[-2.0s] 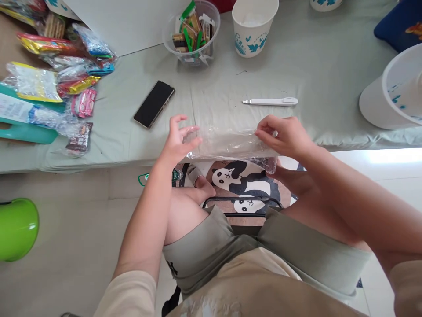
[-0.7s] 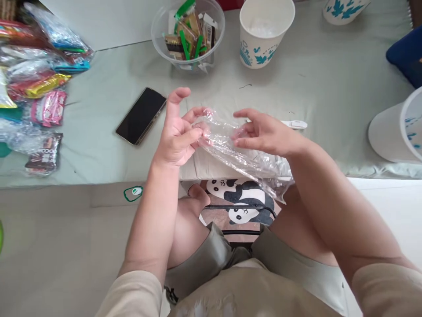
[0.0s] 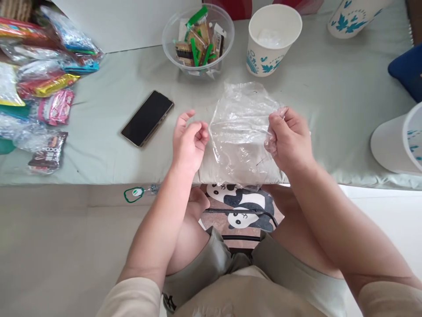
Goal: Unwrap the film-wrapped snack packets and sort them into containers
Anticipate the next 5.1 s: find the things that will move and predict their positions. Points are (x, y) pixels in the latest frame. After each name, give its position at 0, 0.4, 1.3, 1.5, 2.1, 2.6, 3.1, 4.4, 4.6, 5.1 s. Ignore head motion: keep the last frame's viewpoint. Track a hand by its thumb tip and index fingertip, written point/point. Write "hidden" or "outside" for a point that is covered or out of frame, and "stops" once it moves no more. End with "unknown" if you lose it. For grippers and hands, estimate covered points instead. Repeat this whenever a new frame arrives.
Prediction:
clear plastic film: (243, 128) (252, 139) (286, 160) (277, 149) (225, 134) (210, 142) (212, 141) (219, 154) (218, 156) (220, 159)
left hand: (205, 121)/(196, 115) (237, 135)/(214, 105) unknown
right hand: (265, 109)/(276, 123) (279, 113)/(278, 122) (318, 166)/(360, 104) (342, 167)/(341, 97) (253, 138)/(258, 109) (223, 137)/(216, 109) (229, 126)/(231, 127) (228, 165)/(232, 165) (231, 160)/(237, 161) (232, 159)/(238, 161)

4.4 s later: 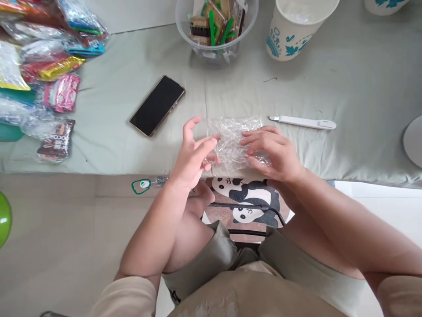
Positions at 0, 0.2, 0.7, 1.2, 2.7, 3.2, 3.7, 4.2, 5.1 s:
clear plastic film: (234, 143) (234, 145) (236, 147) (232, 148) (247, 128) (255, 147) (265, 152) (251, 140) (335, 21)
left hand: (216, 137)/(201, 118) (204, 124)/(200, 117) (220, 134)/(208, 120) (201, 144)/(199, 149) (239, 138)/(237, 133) (222, 126)/(222, 132) (235, 147)/(243, 131) (246, 140)/(253, 126) (236, 116)/(233, 111)
right hand: (244, 154)/(248, 155) (249, 149)/(255, 150) (250, 147)/(257, 150) (249, 182)/(253, 168) (254, 134)/(257, 141) (285, 129)/(273, 139) (269, 147)/(266, 137) (253, 140)/(250, 147) (333, 47)/(325, 37)

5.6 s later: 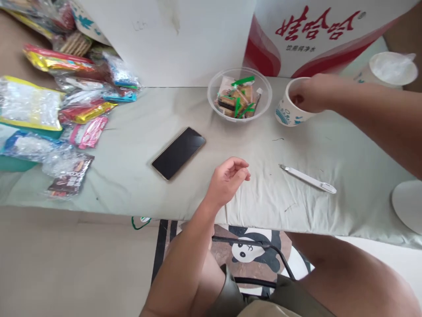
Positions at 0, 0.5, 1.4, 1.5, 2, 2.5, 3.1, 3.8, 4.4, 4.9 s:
bundle of brown cocoa, red and green snack packets: (71, 175) (71, 175) (71, 175) (71, 175) (73, 194) (98, 186) (117, 182) (177, 162) (259, 181) (265, 177)
blue film-wrapped snack packet: (32, 147) (32, 147) (32, 147) (32, 147) (32, 147) (32, 147) (62, 170) (129, 124) (299, 174) (299, 174)
bunch of colourful film-wrapped snack packets: (82, 106) (82, 106) (95, 112) (97, 115) (95, 120) (111, 128) (107, 122) stops
left hand: (252, 170)/(246, 169) (161, 160)/(174, 169) (117, 177)/(128, 183) (117, 178)/(129, 184) (57, 211)/(13, 219) (77, 198)/(46, 204) (102, 194)/(75, 192) (156, 178)/(124, 156) (268, 169)/(262, 159) unknown
right hand: (296, 92)/(301, 106) (177, 125)/(169, 118) (114, 125)/(94, 108) (115, 126)/(94, 111) (111, 133)/(94, 114) (135, 143)/(124, 128) (81, 179)/(57, 166) (149, 165)/(125, 108) (276, 203)/(272, 186) (279, 190)/(284, 200)

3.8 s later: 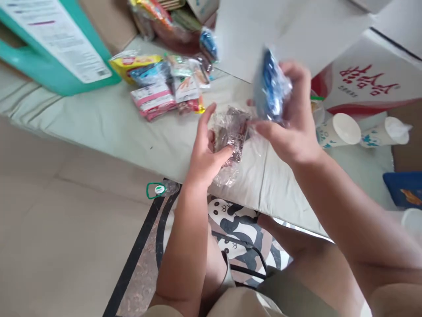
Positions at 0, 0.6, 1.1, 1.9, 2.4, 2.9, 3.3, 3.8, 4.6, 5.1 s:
clear plastic film: hidden hidden hidden hidden hidden hidden (312, 205) (291, 204) (318, 139) (292, 142)
bundle of brown cocoa, red and green snack packets: (231, 139) (298, 178) (305, 176) (303, 164) (295, 148) (298, 168) (313, 192) (300, 189) (299, 171) (282, 167)
blue film-wrapped snack packet: (271, 85) (314, 165) stops
white utility knife: (323, 190) (323, 190) (323, 190) (343, 187) (311, 202) (333, 183) stops
left hand: (232, 143)/(210, 113) (318, 165)/(309, 158) unknown
right hand: (250, 127)/(261, 72) (310, 195)/(313, 181) (317, 185)/(319, 193) (350, 179)/(339, 183) (311, 196)/(314, 213) (327, 181)/(330, 179) (340, 181)/(333, 181) (331, 174)/(320, 177) (317, 166)/(310, 168) (311, 181)/(300, 167)

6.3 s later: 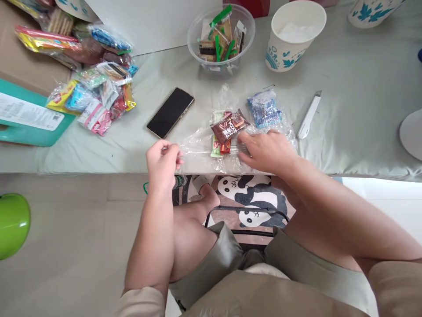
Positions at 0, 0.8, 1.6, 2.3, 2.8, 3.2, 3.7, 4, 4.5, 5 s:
clear plastic film: (204, 148) (233, 154) (199, 140) (202, 145) (216, 144) (226, 143) (223, 138) (223, 135) (222, 135) (224, 139)
bundle of brown cocoa, red and green snack packets: (227, 131) (227, 131) (222, 132) (231, 126) (259, 118) (344, 52) outside outside (205, 20) (213, 14)
left hand: (178, 148)/(174, 151) (187, 132)/(188, 135) (175, 104)/(181, 119) (168, 113)/(175, 123) (169, 114)/(176, 122) (175, 113)/(181, 121) (175, 109)/(182, 121) (179, 107)/(186, 120) (179, 108)/(184, 121) (176, 109)/(182, 121)
right hand: (242, 149)/(244, 143) (244, 124)/(257, 102) (213, 150)/(204, 133) (225, 143)/(223, 140) (252, 131)/(251, 117) (330, 65)/(372, 18) outside outside (218, 29)/(214, 12) outside

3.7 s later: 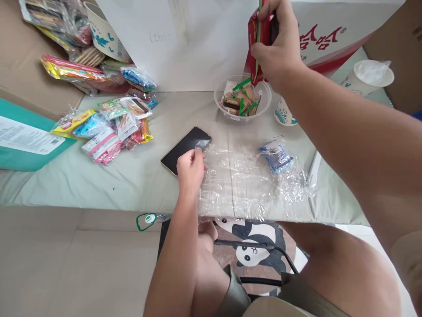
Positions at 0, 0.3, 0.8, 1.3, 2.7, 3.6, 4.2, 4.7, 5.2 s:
clear plastic film: (244, 180) (247, 180) (245, 179) (245, 182) (232, 184) (251, 175) (260, 188) (304, 181) (355, 279)
bundle of brown cocoa, red and green snack packets: (262, 40) (260, 36) (233, 82) (242, 80) stops
left hand: (199, 149)/(204, 160) (204, 148)/(208, 160) (203, 148)/(207, 161) (201, 149)/(205, 160) (202, 163)/(200, 154) (199, 147)/(200, 157) (224, 174)/(221, 179) unknown
right hand: (258, 54)/(263, 28) (248, 55)/(255, 7) (242, 89)/(239, 77) (245, 72)/(242, 60) (224, 159)/(228, 158) (289, 173)/(304, 140) (299, 181)/(314, 139) (408, 215)/(408, 165) (327, 280)/(311, 212)

